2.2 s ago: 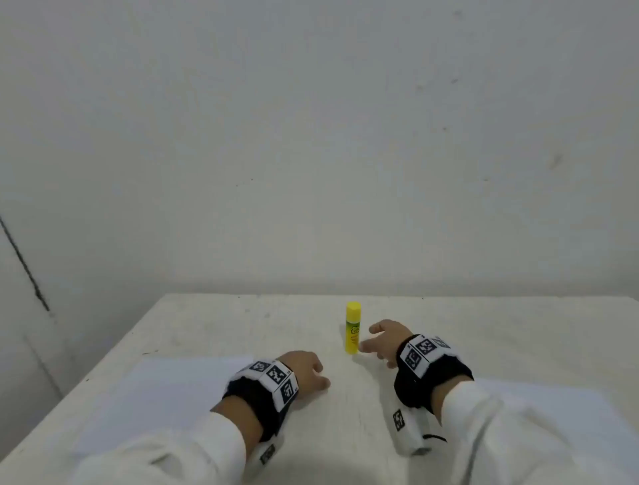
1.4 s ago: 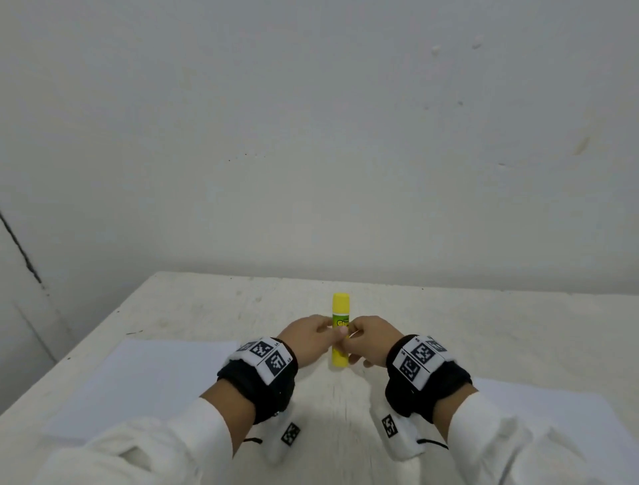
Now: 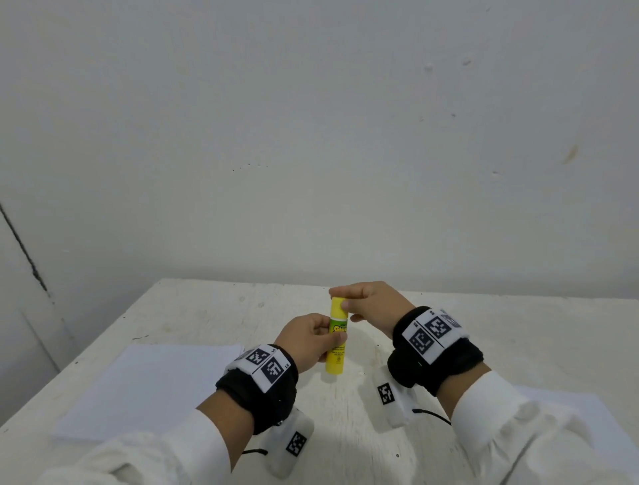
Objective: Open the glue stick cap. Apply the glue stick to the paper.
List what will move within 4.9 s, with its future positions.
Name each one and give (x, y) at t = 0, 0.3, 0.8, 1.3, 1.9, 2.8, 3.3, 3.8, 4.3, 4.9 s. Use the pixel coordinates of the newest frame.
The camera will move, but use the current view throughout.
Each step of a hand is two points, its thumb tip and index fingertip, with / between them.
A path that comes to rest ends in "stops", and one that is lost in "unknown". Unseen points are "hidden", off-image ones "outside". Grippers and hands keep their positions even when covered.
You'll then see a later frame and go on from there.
yellow glue stick: (336, 342) (325, 340) (278, 353) (285, 333) (342, 306) (334, 299) (333, 299) (335, 300) (364, 301) (360, 315)
yellow glue cap: (339, 306) (327, 305) (296, 316) hidden hidden hidden hidden hidden hidden hidden
left hand: (344, 333)/(340, 328) (332, 332)/(328, 328) (286, 340)/(279, 340) (291, 324)/(284, 319) (340, 297)/(342, 296) (332, 289)/(333, 287) (331, 290)/(332, 287) (336, 292)/(338, 290) (362, 294)/(364, 292) (366, 314)/(361, 303)
right hand: (341, 302)/(329, 289) (326, 302)/(318, 288) (294, 318)/(294, 305) (304, 335)/(310, 314) (361, 312)/(346, 334) (360, 301)/(338, 330) (359, 299)/(338, 328) (359, 303)/(343, 325) (391, 301)/(368, 334) (388, 351)/(393, 367)

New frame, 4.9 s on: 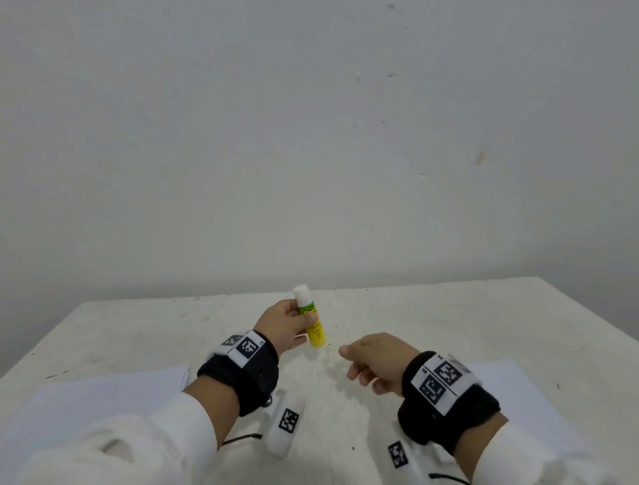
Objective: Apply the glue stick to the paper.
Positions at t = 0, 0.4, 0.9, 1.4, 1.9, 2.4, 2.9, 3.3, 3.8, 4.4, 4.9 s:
yellow glue stick: (310, 317) (311, 331) (313, 335) (311, 334) (311, 334) (311, 334) (308, 333) (268, 361) (259, 375) (351, 367) (254, 389)
white paper sheet: (514, 400) (514, 400) (483, 393) (451, 411) (344, 464) (275, 462) stops
left hand: (315, 316)/(311, 306) (322, 335)/(309, 324) (317, 351)/(307, 347) (369, 391)/(355, 399) (308, 443)/(314, 425) (253, 458)/(252, 410) (256, 456)/(253, 407) (239, 474)/(249, 408) (238, 474)/(249, 409) (240, 475)/(251, 408) outside/(243, 395)
right hand: (339, 349)/(345, 364) (432, 446)/(417, 386) (447, 456)/(442, 434) (435, 437)/(451, 426) (328, 420)/(362, 426) (314, 362)/(338, 345) (301, 333)/(308, 333) (264, 366)/(269, 361) (248, 368)/(268, 366) (342, 362)/(358, 360) (241, 387)/(263, 391)

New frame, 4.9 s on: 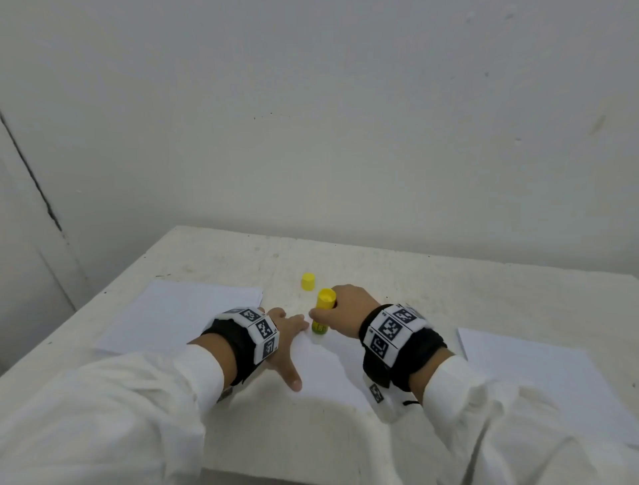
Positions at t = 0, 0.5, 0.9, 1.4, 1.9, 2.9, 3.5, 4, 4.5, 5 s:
yellow glue stick: (323, 314) (302, 354) (370, 365) (422, 323) (411, 315) (471, 319) (453, 296) stops
left hand: (302, 394)/(306, 321) (296, 395)/(308, 326) (292, 394)/(304, 317) (296, 402)/(306, 320) (370, 397)/(368, 327) (379, 399)/(370, 329) (357, 383)/(368, 334) (354, 377)/(362, 342) (177, 334)/(173, 292) (161, 341)/(148, 311)
right hand: (311, 310)/(330, 317) (292, 352)/(307, 352) (357, 364)/(380, 365) (409, 320)/(427, 328) (401, 312)/(418, 315) (463, 325)/(469, 321) (451, 307)/(457, 297) (461, 322)/(466, 320) (239, 319)/(270, 313) (216, 330)/(245, 304)

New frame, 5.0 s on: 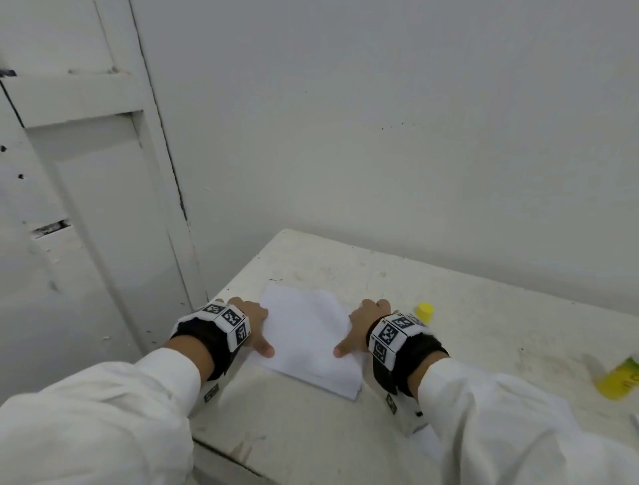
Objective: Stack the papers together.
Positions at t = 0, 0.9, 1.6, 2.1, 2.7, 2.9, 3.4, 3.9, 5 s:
white paper sheet: (305, 337) (301, 338) (307, 321) (404, 337) (562, 459) (565, 467) (566, 475) outside outside
left hand: (276, 349)/(262, 314) (249, 320)/(253, 296) (257, 300)/(234, 303) (316, 324)/(323, 317) (421, 423)/(429, 413) (421, 431)/(430, 419) (420, 435)/(428, 420) (420, 439)/(425, 420) (415, 438)/(425, 421)
right hand: (329, 350)/(354, 325) (334, 368)/(335, 360) (343, 354)/(335, 345) (432, 371)/(427, 358) outside outside/(585, 483) outside/(582, 479) outside outside

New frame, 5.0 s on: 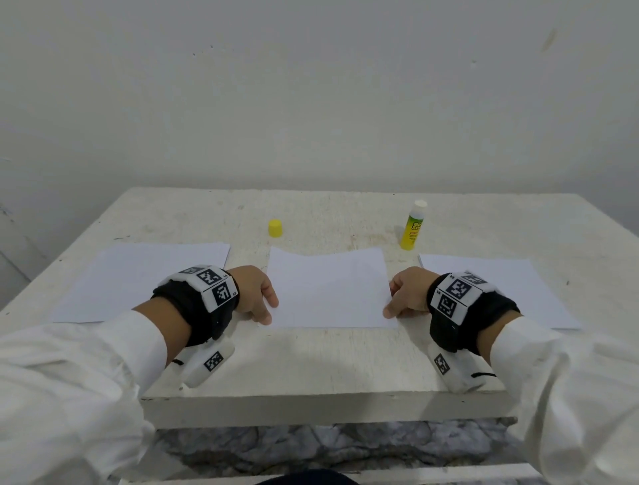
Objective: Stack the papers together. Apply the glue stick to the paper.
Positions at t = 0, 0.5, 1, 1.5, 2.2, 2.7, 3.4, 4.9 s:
white paper sheet: (327, 289) (319, 291) (310, 277) (310, 277) (310, 277) (310, 277) (310, 277) (334, 226)
left hand: (268, 322)/(273, 307) (269, 322)/(278, 287) (269, 324)/(279, 268) (298, 323)/(289, 262) (280, 324)/(281, 256) (272, 326)/(275, 262) (282, 319)/(283, 247) (292, 248)/(289, 253)
right hand: (385, 315)/(391, 305) (383, 316)/(382, 270) (275, 327)/(280, 271) (364, 324)/(366, 261) (356, 324)/(356, 271) (289, 329)/(282, 274) (370, 329)/(364, 262) (355, 267)/(361, 248)

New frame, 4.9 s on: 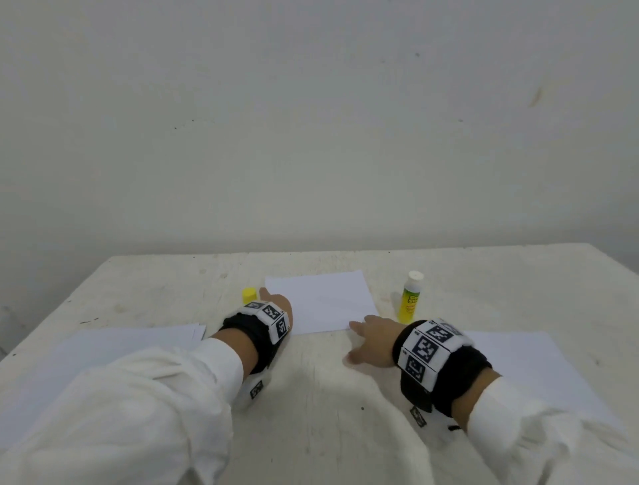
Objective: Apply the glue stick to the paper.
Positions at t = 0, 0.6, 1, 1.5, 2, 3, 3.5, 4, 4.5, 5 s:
yellow glue stick: (410, 297) (410, 297) (410, 297) (410, 297) (410, 297) (322, 306) (261, 337) (359, 329) (273, 354) (247, 408)
white paper sheet: (524, 370) (524, 370) (519, 389) (520, 389) (437, 407) (266, 437) stops
left hand: (278, 323)/(275, 328) (465, 392)/(427, 346) (479, 398)/(451, 317) (453, 384)/(448, 358) (344, 398)/(345, 366) (256, 414)/(262, 371) (264, 416)/(256, 377) (257, 423)/(261, 365) (248, 450)/(260, 357) (247, 462)/(264, 354)
right hand: (345, 354)/(353, 325) (504, 409)/(539, 392) (507, 410)/(537, 398) (513, 396)/(550, 346) (465, 346)/(495, 330) (317, 313)/(326, 300) (253, 332)/(269, 335) (352, 324)/(369, 329) (263, 349)/(286, 359) (240, 408)/(260, 411)

